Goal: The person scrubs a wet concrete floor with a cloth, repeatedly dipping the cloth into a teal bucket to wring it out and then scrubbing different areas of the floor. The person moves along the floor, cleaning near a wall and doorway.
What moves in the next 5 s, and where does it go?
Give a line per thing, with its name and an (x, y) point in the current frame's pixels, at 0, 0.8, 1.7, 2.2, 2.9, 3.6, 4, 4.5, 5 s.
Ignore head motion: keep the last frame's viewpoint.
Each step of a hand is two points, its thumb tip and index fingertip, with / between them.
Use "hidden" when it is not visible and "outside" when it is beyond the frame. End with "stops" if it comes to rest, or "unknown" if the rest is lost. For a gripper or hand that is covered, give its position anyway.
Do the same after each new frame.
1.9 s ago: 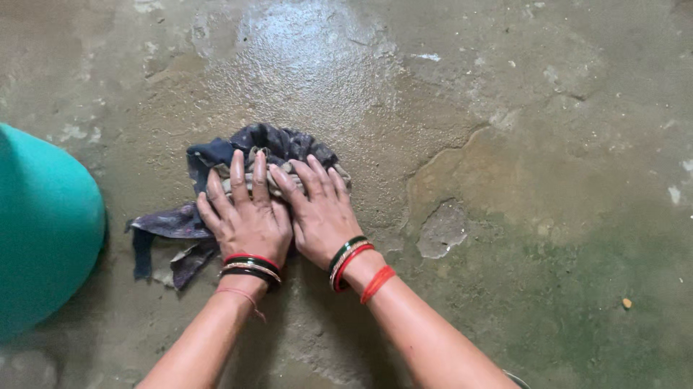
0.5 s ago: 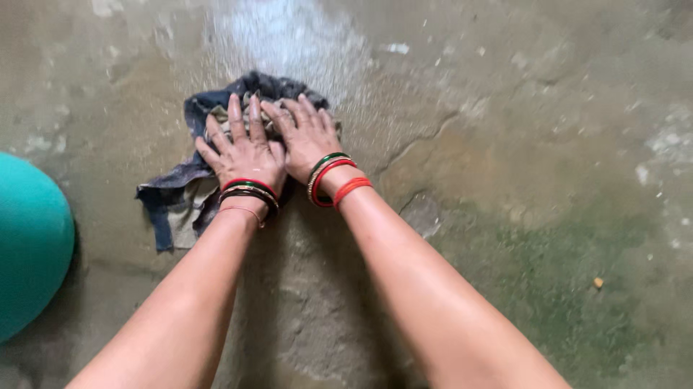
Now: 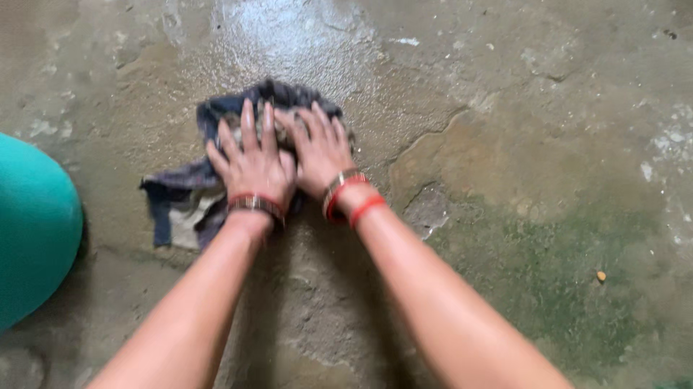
dark blue and grey cleaning cloth: (247, 146) (243, 127) (244, 152) (251, 164) (239, 158) (205, 146) (201, 192) (141, 123) (173, 150)
left hand: (282, 156)/(266, 107) (272, 140)/(253, 89) (275, 167)/(254, 115) (278, 179)/(262, 130) (268, 170)/(250, 121) (233, 153)/(209, 105) (228, 195)/(208, 146) (163, 124)/(130, 75) (192, 159)/(159, 120)
right hand: (287, 160)/(280, 114) (281, 144)/(270, 101) (279, 172)/(273, 128) (293, 182)/(279, 141) (273, 172)/(264, 129) (235, 158)/(233, 111) (229, 198)/(223, 157) (160, 122)/(150, 81) (193, 162)/(179, 130)

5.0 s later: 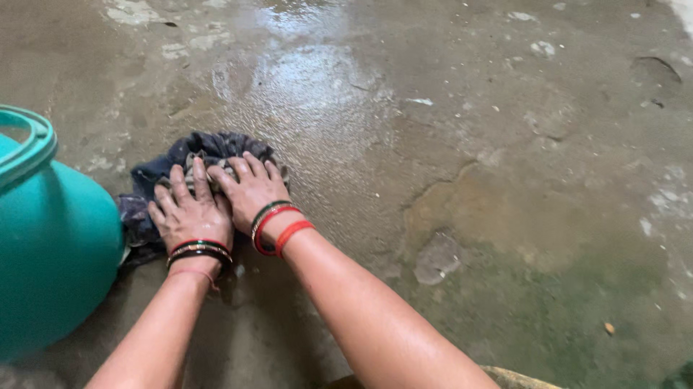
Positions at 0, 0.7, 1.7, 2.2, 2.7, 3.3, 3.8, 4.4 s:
dark blue and grey cleaning cloth: (206, 184) (226, 178) (265, 189) (272, 216) (343, 162) (360, 158) (354, 188) (417, 198)
left hand: (222, 191)/(196, 158) (234, 195)/(194, 162) (280, 193)/(269, 159) (276, 217)/(261, 202) (349, 176)/(342, 138) (364, 211)/(362, 155) (365, 215)/(357, 172) (445, 229)/(437, 180)
right hand: (223, 194)/(211, 166) (268, 194)/(257, 137) (284, 195)/(277, 157) (291, 219)/(285, 194) (359, 160)/(357, 134) (372, 209)/(382, 150) (366, 211)/(363, 176) (443, 230)/(439, 189)

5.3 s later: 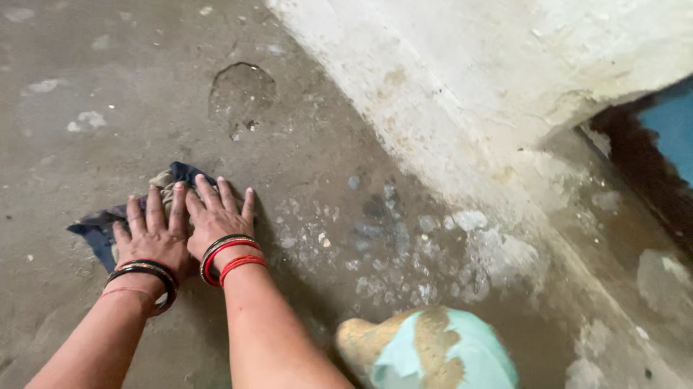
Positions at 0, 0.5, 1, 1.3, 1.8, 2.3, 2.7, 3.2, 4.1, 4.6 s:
dark blue and grey cleaning cloth: (162, 211) (157, 220) (179, 231) (175, 216) (181, 238) (160, 223) (153, 223) (162, 214) (151, 225) (155, 230)
left hand: (203, 244)/(179, 184) (217, 253)/(172, 205) (218, 269)/(203, 217) (207, 260)/(195, 208) (206, 276)/(198, 221) (188, 259)/(174, 213) (180, 246)/(165, 211) (190, 240)/(174, 206) (176, 246)/(164, 217) (176, 244)/(164, 217)
right hand: (199, 225)/(188, 186) (207, 216)/(193, 177) (214, 266)/(216, 220) (212, 248)/(208, 210) (212, 267)/(206, 221) (198, 254)/(195, 217) (190, 242)/(185, 212) (199, 235)/(191, 207) (194, 249)/(185, 223) (192, 249)/(186, 215)

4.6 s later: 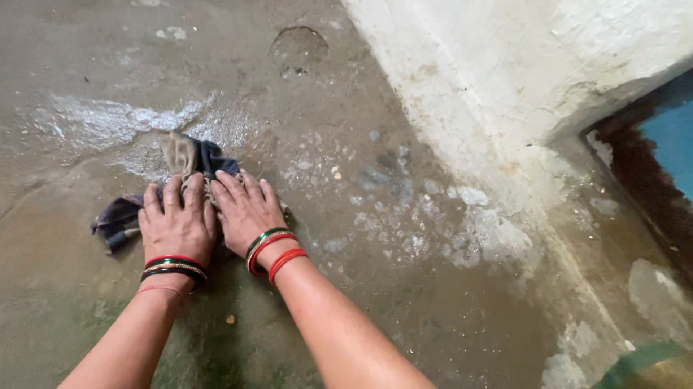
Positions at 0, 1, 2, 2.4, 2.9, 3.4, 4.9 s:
dark blue and grey cleaning cloth: (189, 189) (264, 182) (242, 185) (225, 160) (266, 208) (247, 176) (240, 203)
left hand: (209, 205)/(199, 178) (233, 154)/(239, 121) (229, 169)/(218, 125) (207, 149)/(190, 125) (240, 202)/(231, 176) (249, 169)/(235, 134) (273, 214)/(246, 171)
right hand: (223, 212)/(219, 179) (249, 145)/(265, 142) (269, 159)/(260, 145) (242, 110)/(218, 75) (273, 204)/(266, 181) (262, 180)/(256, 147) (271, 181)/(253, 166)

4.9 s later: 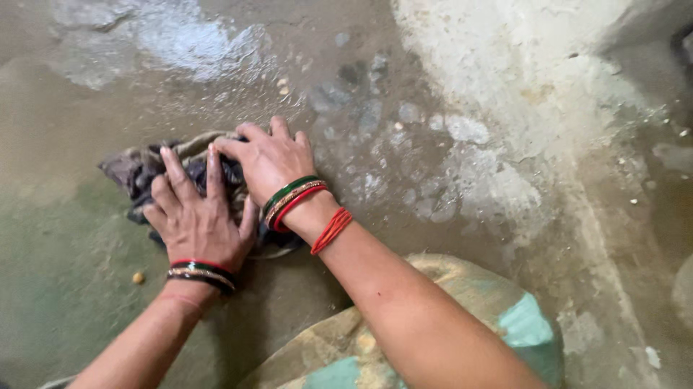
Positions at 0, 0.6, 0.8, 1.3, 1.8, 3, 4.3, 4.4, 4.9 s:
dark blue and grey cleaning cloth: (206, 189) (188, 182) (184, 184) (195, 172) (200, 130) (198, 170) (236, 121) (220, 123) (194, 191)
left hand: (252, 201)/(212, 147) (237, 203)/(204, 152) (236, 185)/(196, 140) (237, 189)/(212, 143) (246, 132)/(220, 81) (245, 169)/(214, 126) (272, 166)/(266, 104) (254, 165)/(243, 106) (247, 184)/(207, 148)
right hand: (243, 161)/(220, 141) (234, 203)/(209, 152) (230, 181)/(205, 137) (236, 186)/(219, 142) (263, 131)/(243, 84) (254, 157)/(233, 118) (277, 145)/(279, 107) (256, 146)/(254, 103) (230, 163)/(219, 146)

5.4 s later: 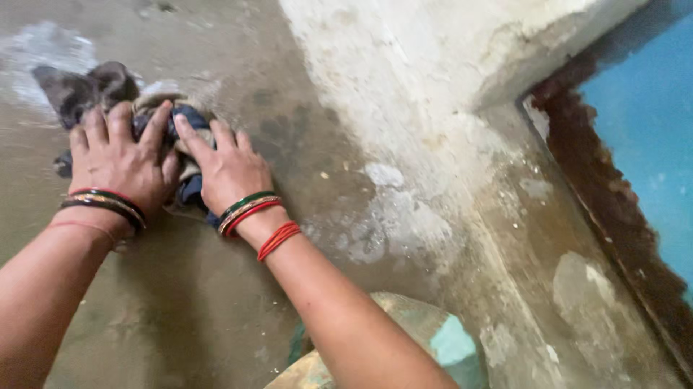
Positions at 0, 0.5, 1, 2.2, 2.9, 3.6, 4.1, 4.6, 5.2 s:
dark blue and grey cleaning cloth: (135, 132) (137, 227) (273, 171) (168, 179) (147, 165) (172, 165) (139, 179) (122, 219) (150, 227)
left hand: (174, 157)/(163, 107) (193, 227)/(162, 190) (334, 197)/(312, 144) (217, 183)/(196, 135) (195, 170)/(170, 123) (217, 179)/(195, 133) (192, 185)/(169, 140) (185, 225)/(157, 181) (201, 242)/(174, 199)
right hand: (206, 161)/(180, 121) (211, 236)/(177, 206) (337, 162)/(336, 152) (227, 186)/(212, 148) (204, 170)/(191, 132) (222, 177)/(214, 139) (190, 186)/(178, 138) (183, 214)/(169, 167) (190, 224)/(189, 195)

